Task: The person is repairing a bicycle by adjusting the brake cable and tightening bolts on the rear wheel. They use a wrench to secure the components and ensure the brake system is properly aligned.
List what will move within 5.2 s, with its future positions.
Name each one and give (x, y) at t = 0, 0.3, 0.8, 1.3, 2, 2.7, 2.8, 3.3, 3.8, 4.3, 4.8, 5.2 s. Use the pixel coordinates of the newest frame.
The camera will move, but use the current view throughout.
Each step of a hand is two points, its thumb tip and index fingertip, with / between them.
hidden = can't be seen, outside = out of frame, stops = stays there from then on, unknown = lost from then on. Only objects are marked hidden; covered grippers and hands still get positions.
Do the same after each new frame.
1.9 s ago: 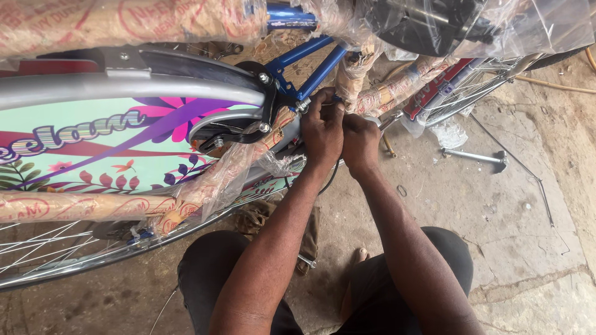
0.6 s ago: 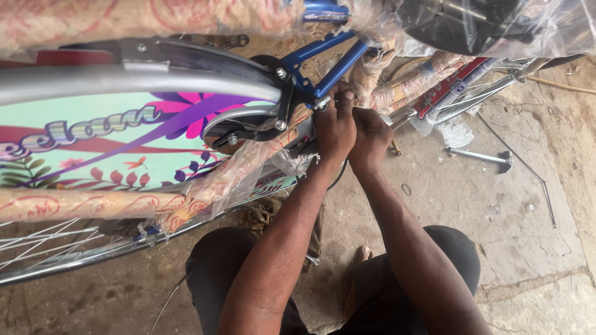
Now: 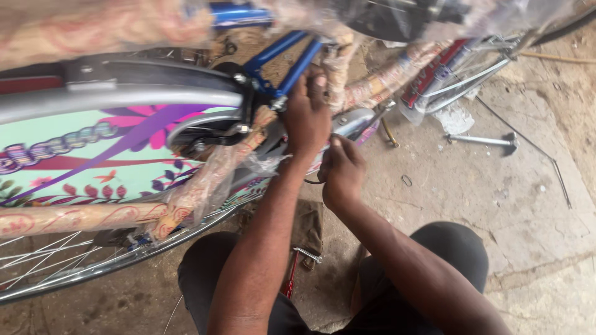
black brake cable: (318, 182) (328, 144) (332, 136) (336, 125) (337, 48) (346, 61) (350, 60) (357, 69) (352, 70) (354, 63) (349, 59) (357, 58)
left hand: (320, 75)/(318, 70) (327, 77)/(328, 77) (366, 94)/(371, 92) (331, 72)/(332, 76) (202, 121)/(183, 100) (226, 94)/(226, 81) (252, 111)/(263, 87) (286, 71)/(298, 57) (280, 68)/(295, 51) (262, 81)/(286, 69) (265, 100)/(261, 87) (258, 118)/(256, 105)
right hand: (329, 141)/(322, 137) (331, 123)/(325, 122) (335, 131)/(325, 119) (317, 133)/(320, 119) (312, 70)/(316, 46) (300, 61)/(309, 62) (313, 45)/(323, 56) (360, 26)/(362, 26) (352, 25)/(357, 27) (343, 37)/(349, 46) (313, 48)/(326, 29) (326, 43)/(340, 42)

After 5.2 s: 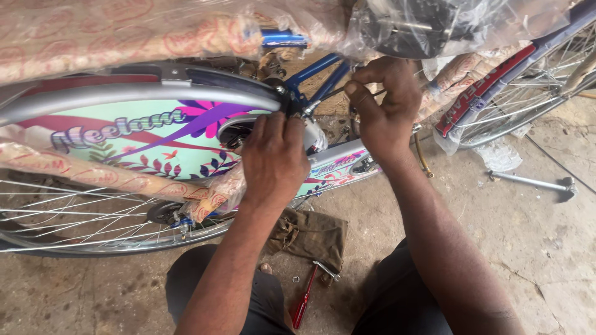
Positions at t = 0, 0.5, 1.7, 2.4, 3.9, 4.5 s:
black brake cable: (374, 93) (368, 91) (355, 38) (365, 28) hidden hidden
left hand: (297, 134)/(295, 124) (289, 143)/(288, 139) (258, 117)/(257, 107) (263, 112)/(262, 103) (293, 153)/(304, 120) (275, 159)/(289, 121)
right hand: (351, 82)/(361, 81) (352, 76)/(363, 71) (292, 124)/(294, 122) (282, 115)/(287, 110) (349, 230)/(350, 230) (367, 192)/(370, 191)

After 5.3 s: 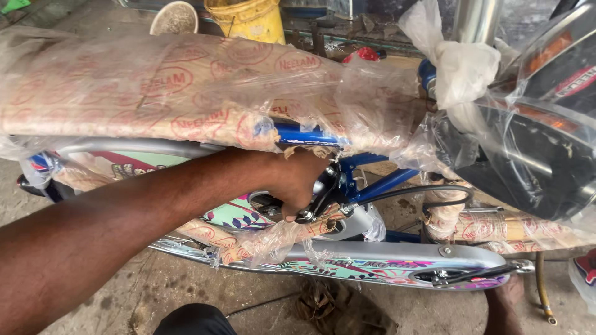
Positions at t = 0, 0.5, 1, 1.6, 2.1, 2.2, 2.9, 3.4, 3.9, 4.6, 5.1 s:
metal pliers: hidden hidden (446, 324) (330, 280) (312, 240) (311, 233) (300, 228) (323, 238) (332, 246) (327, 233) (326, 240)
left hand: (290, 223)/(312, 179) (302, 227)/(328, 184) (322, 205)/(340, 183) (320, 198)/(338, 175) (320, 193)/(337, 165) (320, 192)/(336, 163) (315, 196)/(329, 167) (313, 204)/(329, 174) (322, 203)/(330, 175) (306, 198)/(325, 173) (306, 203)/(341, 147)
right hand: (481, 262)/(492, 261) (484, 260)/(493, 263) (444, 327)/(448, 327) (306, 297)/(305, 295) (288, 264)/(294, 250) (288, 255)/(296, 232) (291, 231)/(289, 212) (292, 251)/(290, 253) (306, 251)/(309, 249) (300, 246)/(303, 244) (303, 254)/(306, 250)

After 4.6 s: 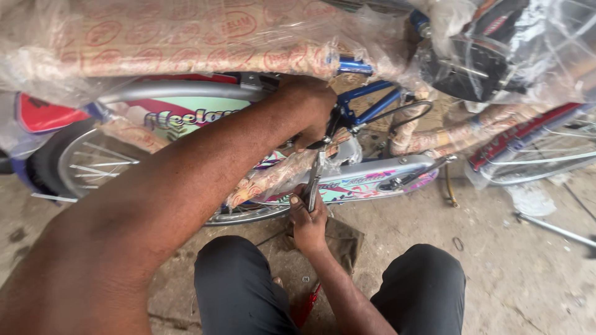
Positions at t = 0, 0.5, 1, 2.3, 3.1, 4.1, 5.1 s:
black brake cable: (416, 102) (404, 110) hidden (391, 131) (400, 126) hidden (429, 146)
metal pliers: (315, 180) (314, 187) (316, 180) (296, 203) (309, 194) (334, 201) (338, 204)
left hand: (297, 148)/(307, 122) (294, 155)/(313, 94) (317, 141)/(320, 119) (289, 205)/(283, 195) (331, 198)/(316, 191) (351, 201)/(343, 199) (357, 200)/(347, 204)
right hand: (294, 198)/(295, 196) (296, 205)/(297, 201) (299, 200)/(300, 198) (286, 212)/(290, 209) (294, 222)/(294, 210) (340, 247)/(340, 233) (343, 286)/(346, 283)

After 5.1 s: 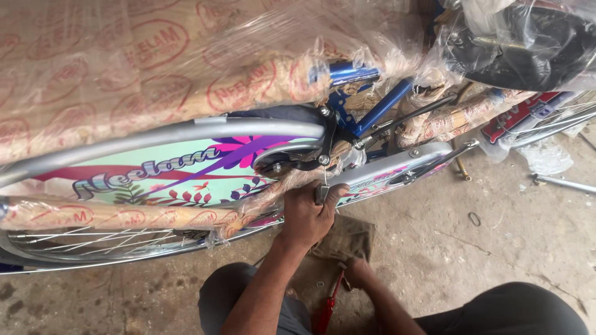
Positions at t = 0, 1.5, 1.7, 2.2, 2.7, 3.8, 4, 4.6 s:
black brake cable: (430, 107) (429, 101) (430, 101) (433, 100) (404, 119) (425, 106) (435, 103) (424, 107)
metal pliers: (322, 193) (324, 198) (322, 199) (320, 200) (319, 202) (319, 202) (320, 200) (314, 204)
small silver wrench: (343, 266) (333, 180) (334, 175) (291, 211) (342, 164) (340, 176) (308, 199) (341, 180)
left hand: (345, 187)/(334, 191) (340, 197)/(324, 205) (341, 197)/(324, 206) (338, 221)/(325, 217) (340, 200)/(324, 207) (339, 202)/(321, 212) (336, 202)/(325, 212) (336, 202)/(318, 210)
right hand: (342, 266)/(345, 261) (349, 200)/(339, 184) (348, 177)/(346, 163) (287, 208)/(281, 209) (355, 148)/(381, 108) (357, 192)/(347, 180) (314, 216)/(321, 177) (361, 194)/(339, 176)

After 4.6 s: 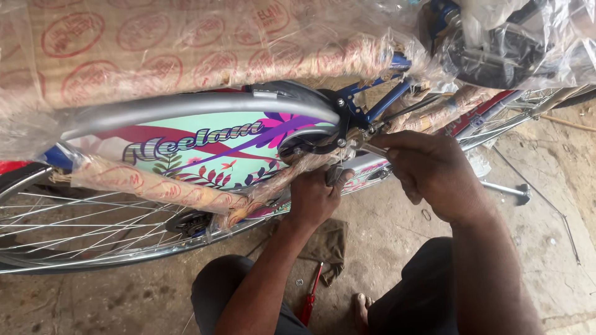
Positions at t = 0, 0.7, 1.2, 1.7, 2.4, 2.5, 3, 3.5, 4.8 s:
black brake cable: (419, 104) (417, 100) (419, 101) (417, 102) (417, 85) (417, 84) (418, 74) hidden (423, 117)
metal pliers: (332, 175) (330, 174) (329, 173) (327, 173) (332, 174) (331, 172) (322, 173) (313, 174) (327, 186)
small silver wrench: (374, 150) (363, 152) (355, 159) (351, 160) (361, 149) (361, 148) (344, 148) hidden (357, 165)
left hand: (352, 172)/(334, 180) (350, 174)/(331, 184) (347, 173)/(329, 181) (343, 171)/(325, 180) (342, 173)/(328, 179) (339, 174)/(326, 180) (322, 166)/(307, 166) (317, 181)/(321, 174) (345, 188)/(329, 187)
right hand: (390, 159)/(370, 148) (382, 171)/(371, 154) (380, 175)/(362, 160) (359, 177)/(355, 158) (380, 164)/(371, 154) (376, 159)/(366, 150) (345, 173)/(346, 150) (357, 159)/(349, 150) (372, 179)/(363, 162)

